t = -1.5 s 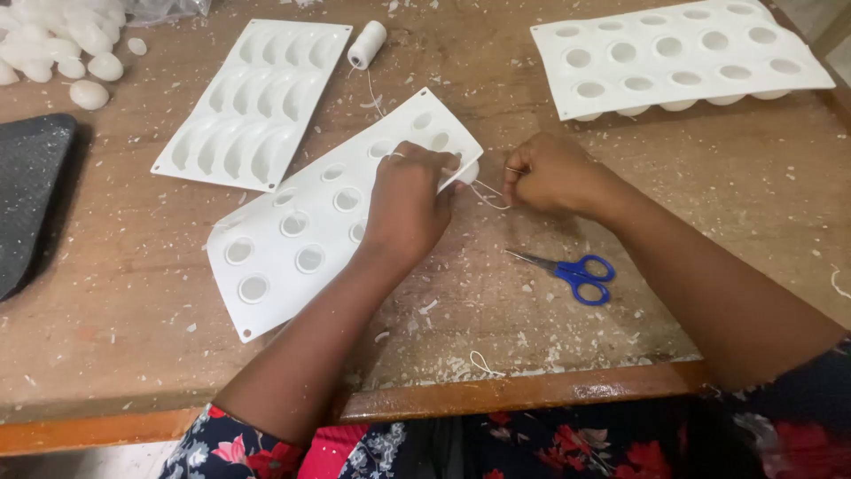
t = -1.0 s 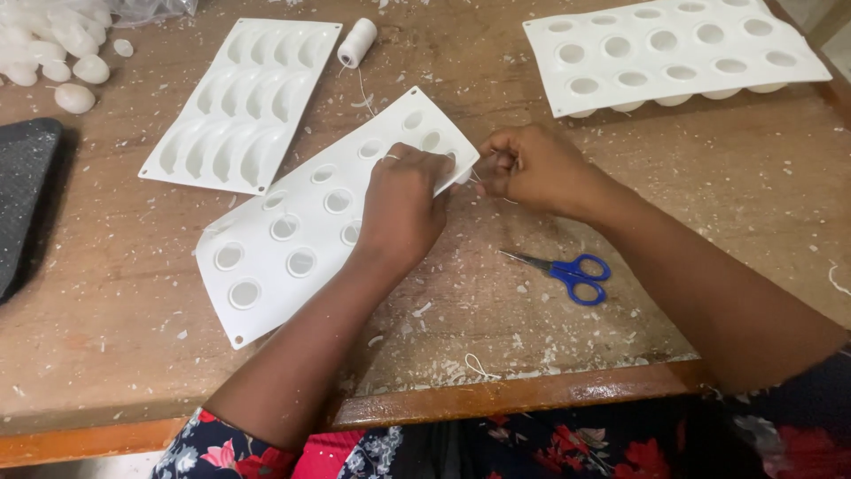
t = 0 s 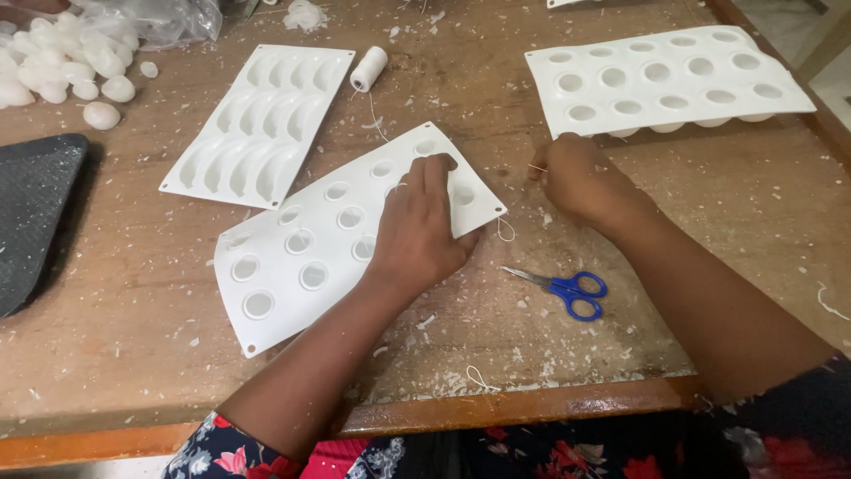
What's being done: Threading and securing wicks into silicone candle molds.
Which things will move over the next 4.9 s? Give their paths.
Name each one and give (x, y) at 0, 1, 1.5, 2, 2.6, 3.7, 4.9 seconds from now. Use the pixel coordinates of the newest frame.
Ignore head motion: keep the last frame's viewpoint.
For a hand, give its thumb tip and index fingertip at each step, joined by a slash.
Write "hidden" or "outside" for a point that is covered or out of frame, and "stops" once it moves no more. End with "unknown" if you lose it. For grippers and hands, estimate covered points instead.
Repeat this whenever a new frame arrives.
white silicone mold with round cavities: (351, 232) (349, 232) (351, 233) (350, 232) (344, 228) stops
blue-handled scissors: (556, 286) (556, 286) (556, 286) (556, 286) (556, 286) (513, 253) (459, 256)
long metal needle: (537, 168) (554, 204) stops
length of white wick thread: (505, 230) (507, 237) (508, 241) (509, 239) (419, 285) stops
left hand: (476, 230)/(449, 166) (460, 207)/(438, 170) (464, 215)/(444, 173) (461, 222)/(450, 184) (456, 224)/(457, 188) (452, 179)/(446, 167) (458, 195)/(464, 181)
right hand: (550, 184)/(538, 179) (480, 217)/(484, 204) (501, 218)/(500, 218) (508, 217)/(506, 218) (580, 264)/(583, 266) (493, 270)/(483, 281) (501, 224)/(457, 274)

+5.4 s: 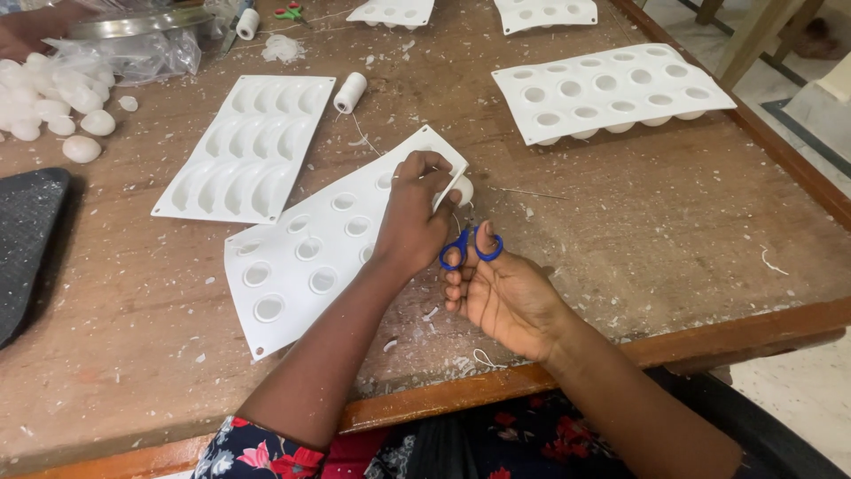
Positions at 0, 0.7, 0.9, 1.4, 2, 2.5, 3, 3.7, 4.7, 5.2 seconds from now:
blue-handled scissors: (467, 237) (467, 237) (468, 238) (495, 225) (540, 252) (551, 257) stops
long metal needle: (533, 193) (533, 193) (533, 193) (533, 193) (533, 193) (533, 193) (533, 193) (575, 195) (561, 162) (458, 204)
length of white wick thread: (459, 224) (459, 224) (459, 224) (459, 224) (459, 224) (459, 238) (557, 202) (646, 182) (676, 186) (527, 134)
left hand: (453, 200)/(458, 191) (453, 200)/(456, 191) (452, 200)/(458, 192) (452, 199)/(455, 189) (449, 214)/(447, 185) (449, 196)/(437, 189) (482, 221)/(451, 201) (547, 179)/(554, 185) (546, 154)/(544, 148) (467, 176)/(471, 173)
right hand: (492, 218)/(459, 266) (488, 224)/(465, 267) (489, 224)/(468, 268) (500, 220)/(485, 258) (556, 268)/(548, 270) (475, 224)/(471, 221) (565, 195)/(560, 188) (600, 194)/(602, 187) (573, 188)/(574, 182) (482, 162)/(479, 160)

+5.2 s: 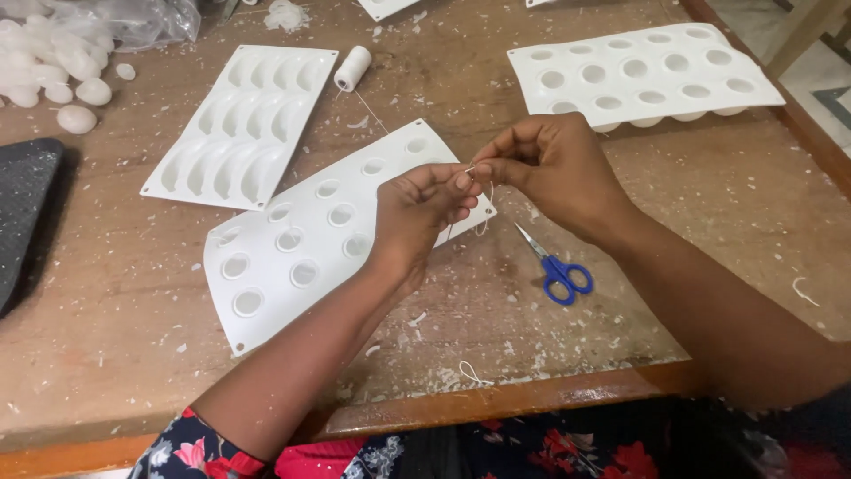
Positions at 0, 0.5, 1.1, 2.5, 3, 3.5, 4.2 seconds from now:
length of white wick thread: (489, 197) (490, 182) (465, 170) (464, 168) (463, 168) (464, 196) (479, 214)
left hand: (467, 180)/(473, 175) (456, 182)/(466, 180) (462, 187)/(473, 184) (464, 186)/(479, 191) (466, 187)/(481, 192) (461, 181)/(474, 186) (458, 181)/(466, 183)

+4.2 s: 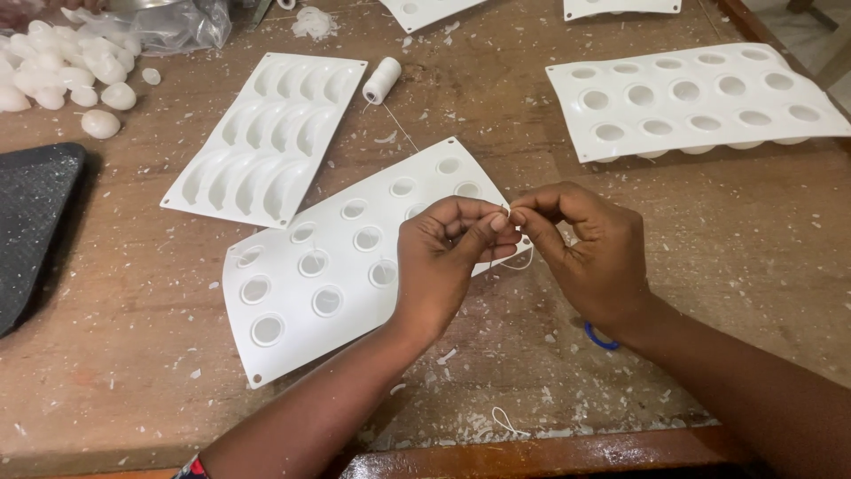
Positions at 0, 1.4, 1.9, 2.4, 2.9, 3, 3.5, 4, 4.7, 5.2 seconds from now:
long metal needle: (493, 255) (505, 233) (505, 235) (508, 237) (509, 252) (505, 255) (499, 266) (499, 269) (510, 286) (575, 128)
length of white wick thread: (524, 262) (522, 256) (525, 256) (523, 263) (522, 267) (523, 270) (517, 274) (509, 263) (492, 235) (521, 230)
left hand: (496, 217)/(504, 218) (502, 223)/(510, 221) (504, 226)/(512, 223) (511, 230)/(509, 229) (505, 230)/(516, 214) (512, 234)/(515, 213) (503, 245)/(500, 216) (487, 216)/(474, 204) (471, 207)/(463, 197) (501, 235)/(499, 222)
right hand: (519, 216)/(518, 208) (524, 217)/(523, 211) (527, 220)/(523, 214) (524, 218)/(521, 222) (528, 214)/(522, 219) (526, 215)/(520, 224) (519, 220)/(508, 240) (507, 223)/(494, 238) (509, 241)/(496, 225) (560, 181)/(542, 195)

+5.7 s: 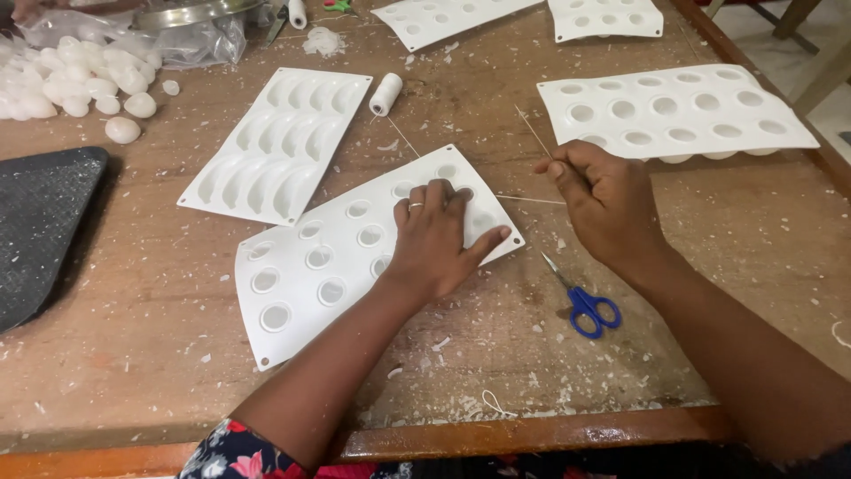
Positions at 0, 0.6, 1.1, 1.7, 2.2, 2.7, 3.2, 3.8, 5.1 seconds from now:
white silicone mold with round cavities: (371, 246) (372, 252) (356, 254) (356, 255) (357, 255) (358, 254) (367, 257) (367, 259) (375, 259)
long metal needle: (536, 136) (515, 229) (494, 185) (496, 187) (494, 189) (493, 191) (498, 197) (487, 208) (491, 212)
length of white wick thread: (529, 200) (513, 230) (504, 213) (510, 212) (510, 215) (511, 217) (517, 211) (507, 216) (530, 221)
left hand: (504, 232)/(462, 193) (505, 163)/(463, 202) (449, 217)/(449, 206) (454, 225)/(453, 213) (455, 223)/(454, 212) (456, 225)/(453, 213) (459, 231)/(436, 218) (463, 234)/(440, 224) (478, 238)/(448, 240)
right hand: (555, 158)/(542, 164) (522, 196)/(512, 213) (535, 190)/(509, 176) (555, 190)/(514, 175) (550, 188)/(513, 180) (548, 189)/(514, 180) (554, 195)/(516, 184) (543, 204)/(500, 198) (505, 225)/(497, 194)

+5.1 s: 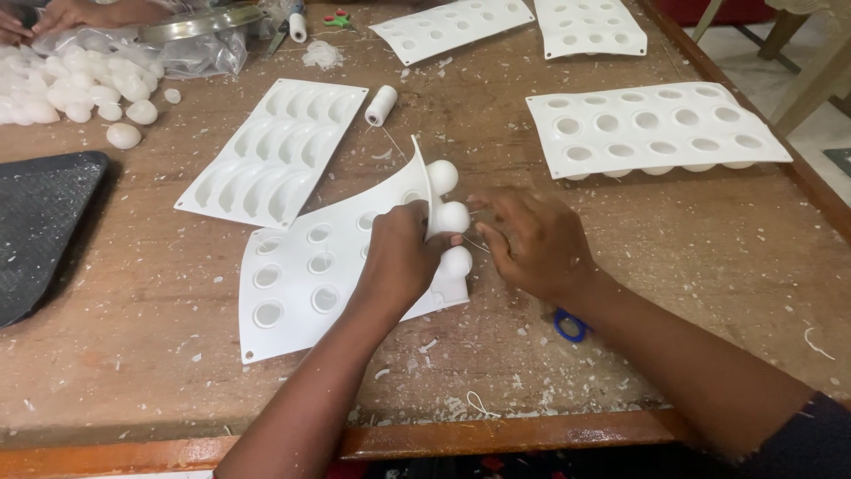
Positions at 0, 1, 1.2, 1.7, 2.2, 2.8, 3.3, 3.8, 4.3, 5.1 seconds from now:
white silicone mold with round cavities: (359, 258) (362, 260) (364, 261) (375, 260) (376, 256) (376, 262) stops
long metal needle: (471, 213) (432, 219) (441, 225) (443, 227) (356, 167) (474, 199) (471, 196) (490, 197) (513, 190) (568, 246)
left hand: (459, 238)/(431, 240) (444, 224)/(451, 227) (449, 232)/(451, 233) (422, 228)/(421, 232) (320, 177)/(327, 179) (434, 203)/(435, 205) (434, 203)/(433, 207) (446, 206)/(447, 209) (470, 215)/(461, 211) (533, 241)/(486, 241)
right hand: (484, 225)/(476, 195) (469, 237)/(463, 206) (471, 247)/(463, 206) (482, 243)/(477, 213) (484, 239)/(476, 208) (518, 239)/(494, 232) (526, 253)/(487, 228) (516, 224)/(509, 211) (514, 195)/(510, 191) (551, 241)/(574, 238)

